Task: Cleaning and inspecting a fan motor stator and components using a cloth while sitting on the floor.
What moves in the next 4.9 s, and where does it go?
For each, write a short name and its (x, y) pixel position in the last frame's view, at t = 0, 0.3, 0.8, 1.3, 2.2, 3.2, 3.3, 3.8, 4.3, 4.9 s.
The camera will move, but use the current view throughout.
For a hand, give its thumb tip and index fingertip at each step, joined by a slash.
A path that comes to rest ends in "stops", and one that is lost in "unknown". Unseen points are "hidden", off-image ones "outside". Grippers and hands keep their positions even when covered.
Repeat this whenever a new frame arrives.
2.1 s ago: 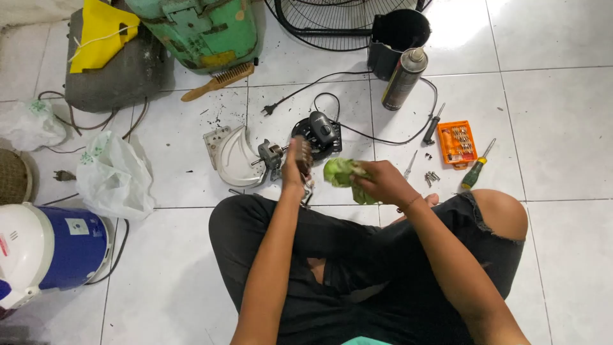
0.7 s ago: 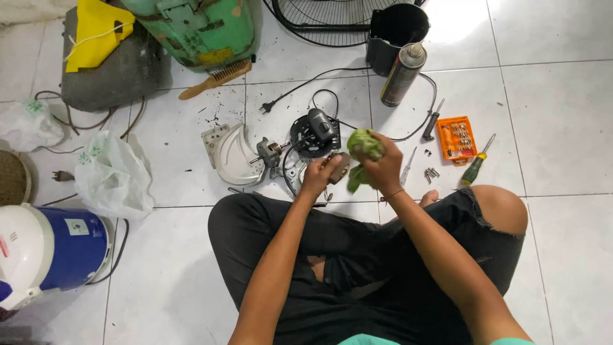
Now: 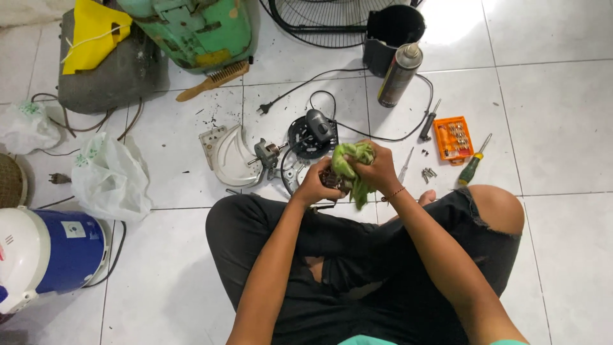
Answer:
copper-wound fan motor stator: (330, 178) (329, 177) (337, 173) (329, 172) (332, 170) (332, 167) (330, 173) (337, 170) (330, 164) (311, 156)
light green cloth: (352, 166) (353, 168) (353, 165) (346, 166) (354, 164) (366, 156) (352, 168) (363, 160) (370, 152) (350, 161)
left hand: (345, 198)/(344, 170) (348, 196)/(346, 166) (343, 187)/(347, 153) (349, 179)/(338, 145) (339, 180)/(336, 144) (339, 182)/(333, 156) (341, 182)/(337, 155) (344, 185)/(345, 166) (315, 142)/(324, 153) (281, 144)/(313, 148)
right hand: (344, 159)/(353, 151) (341, 168)/(352, 156) (343, 166)/(340, 153) (338, 158)/(342, 155) (346, 153)/(360, 146) (353, 152)/(371, 135) (338, 170)/(347, 153) (347, 153)/(362, 144) (359, 143)/(374, 137) (343, 163)/(352, 155)

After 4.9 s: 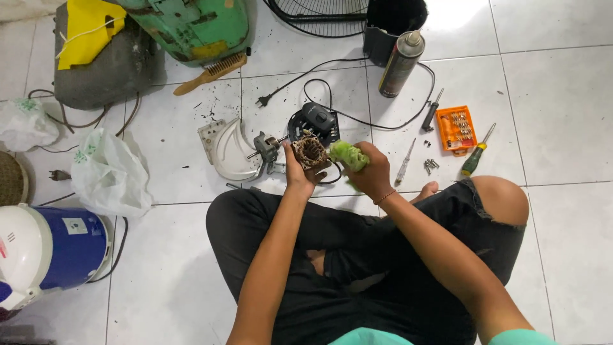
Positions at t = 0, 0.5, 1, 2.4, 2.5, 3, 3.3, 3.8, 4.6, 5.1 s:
copper-wound fan motor stator: (310, 152) (319, 163) (331, 171) (328, 163) (328, 165) (326, 179) (329, 182) (336, 175) (336, 171) (316, 171)
light green cloth: (349, 157) (347, 171) (355, 156) (356, 159) (354, 171) (341, 158) (343, 162) (360, 147) (351, 151) (335, 169)
left hand: (280, 141)/(312, 144) (303, 140)/(321, 142) (321, 147)/(333, 153) (308, 137)/(337, 156) (312, 140)/(339, 164) (322, 150)/(331, 170) (328, 149)/(335, 172) (337, 155)/(342, 171) (354, 183)/(344, 161) (304, 143)/(320, 153)
right hand: (342, 159)/(351, 151) (342, 175)/(344, 163) (344, 158)/(350, 151) (343, 152)/(347, 148) (342, 152)/(343, 150) (332, 163)/(339, 145) (335, 169)/(335, 157) (353, 147)/(361, 143) (344, 155)/(350, 141) (326, 175)/(334, 162)

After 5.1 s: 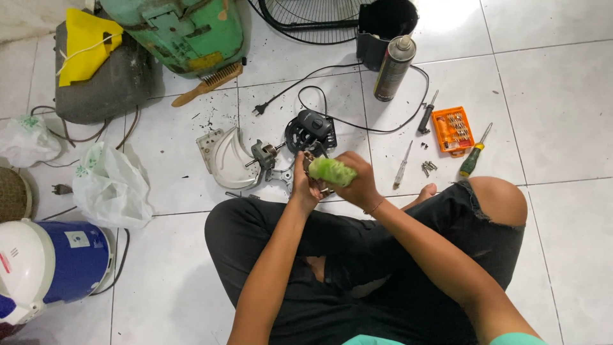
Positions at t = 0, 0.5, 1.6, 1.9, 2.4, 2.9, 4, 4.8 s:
copper-wound fan motor stator: (314, 174) (316, 166) (323, 178) (322, 178) (325, 177) (325, 187) hidden (333, 177)
light green cloth: (332, 172) (350, 166) (344, 166) (347, 166) (349, 165) (343, 168) (343, 168) (349, 159)
left hand: (301, 147)/(318, 156) (300, 147)/(318, 154) (318, 148)/(331, 164) (316, 146)/(327, 167) (316, 144)/(330, 167) (347, 180)/(340, 173) (345, 182)/(337, 166) (345, 185)/(336, 169)
right hand: (323, 178)/(330, 165) (340, 173)/(347, 166) (333, 164)/(344, 157) (341, 161)/(348, 153) (339, 168)/(342, 161) (341, 169)/(345, 166) (339, 175)/(343, 161) (346, 161)/(354, 149)

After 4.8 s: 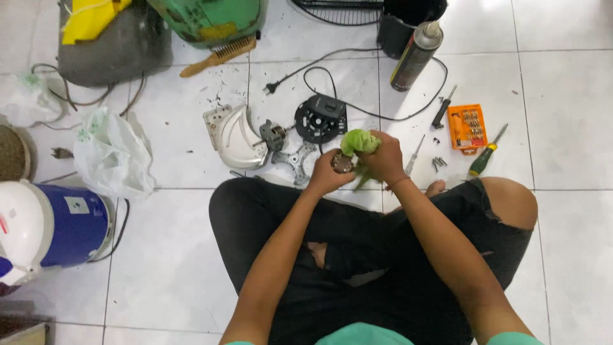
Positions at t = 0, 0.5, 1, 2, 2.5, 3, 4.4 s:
copper-wound fan motor stator: (342, 164) (332, 164) (322, 160) (331, 166) (332, 157) stops
light green cloth: (359, 147) (348, 155) (335, 165) (343, 177) (347, 182) (339, 173) (346, 174)
left hand: (353, 173)/(345, 156) (317, 132)/(333, 144) (309, 134)/(325, 140) (334, 143)/(335, 158) (340, 145)/(336, 146) (314, 132)/(325, 140) (329, 139)/(334, 149)
right hand: (356, 149)/(365, 137) (338, 164)/(339, 137) (344, 179)/(328, 142) (353, 191)/(343, 168) (343, 152)/(359, 142) (349, 168)/(332, 148) (340, 170)/(342, 156)

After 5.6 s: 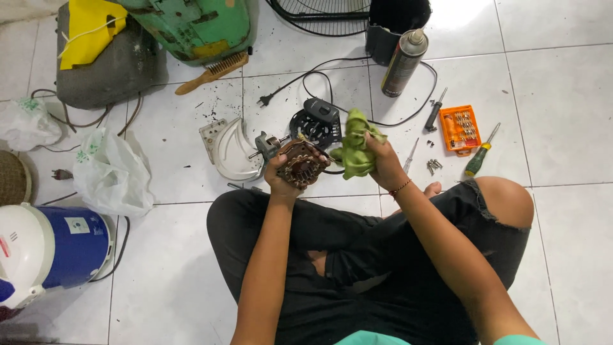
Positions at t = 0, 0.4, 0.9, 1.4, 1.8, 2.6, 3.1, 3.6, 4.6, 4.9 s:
copper-wound fan motor stator: (301, 164) (299, 158) (329, 178) (330, 182) (329, 186) (315, 196) stops
light green cloth: (356, 146) (355, 150) (396, 116) (383, 127) (381, 129) (348, 154) (355, 148) (352, 155) (367, 144) (364, 145)
black switch housing with cord: (322, 110) (322, 110) (322, 110) (322, 110) (322, 110) (335, 129) (339, 124) (341, 125) (376, 128) (387, 129)
left hand: (283, 154)/(302, 140) (281, 148)/(296, 134) (345, 187)/(331, 175) (354, 192)/(330, 172) (353, 195)/(330, 172) (345, 166)/(349, 155) (325, 177)/(320, 181) (345, 168)/(339, 171) (338, 164)/(336, 152) (350, 159)/(342, 168)
right hand: (365, 133)/(357, 124) (353, 170)/(350, 136) (381, 122)/(397, 100) (371, 132)/(384, 112) (371, 138)/(379, 113) (347, 158)/(348, 136) (356, 145)/(357, 129) (350, 153)/(354, 137) (357, 139)/(366, 124) (352, 141)/(363, 126)

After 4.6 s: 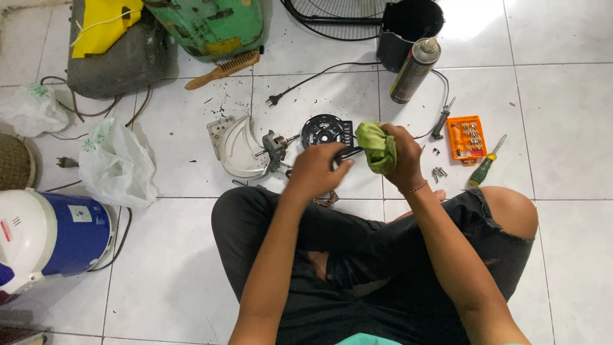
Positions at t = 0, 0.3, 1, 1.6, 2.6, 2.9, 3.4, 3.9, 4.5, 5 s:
light green cloth: (376, 147) (373, 147) (395, 128) (405, 121) (374, 146) (372, 146) (358, 159) (355, 153) (377, 139) (373, 143)
black switch housing with cord: (387, 131) (399, 133) (350, 149) (364, 142) (335, 145) (336, 146) (339, 152) (339, 160) (354, 157) (350, 157)
left hand: (348, 165)/(346, 152) (360, 160)/(351, 169) (325, 141)/(323, 151) (349, 172)/(329, 137) (349, 158)/(325, 138) (348, 159)/(325, 141) (348, 165)/(329, 146) (353, 169)/(340, 148) (349, 173)/(353, 154) (350, 172)/(347, 148)
right hand: (366, 141)/(377, 126) (362, 143)/(374, 128) (380, 128)/(387, 122) (369, 146)/(388, 129) (370, 150)/(366, 134) (370, 151)/(365, 137) (356, 165)/(352, 150) (354, 152)/(352, 141) (371, 140)/(378, 131) (369, 152)/(367, 132)

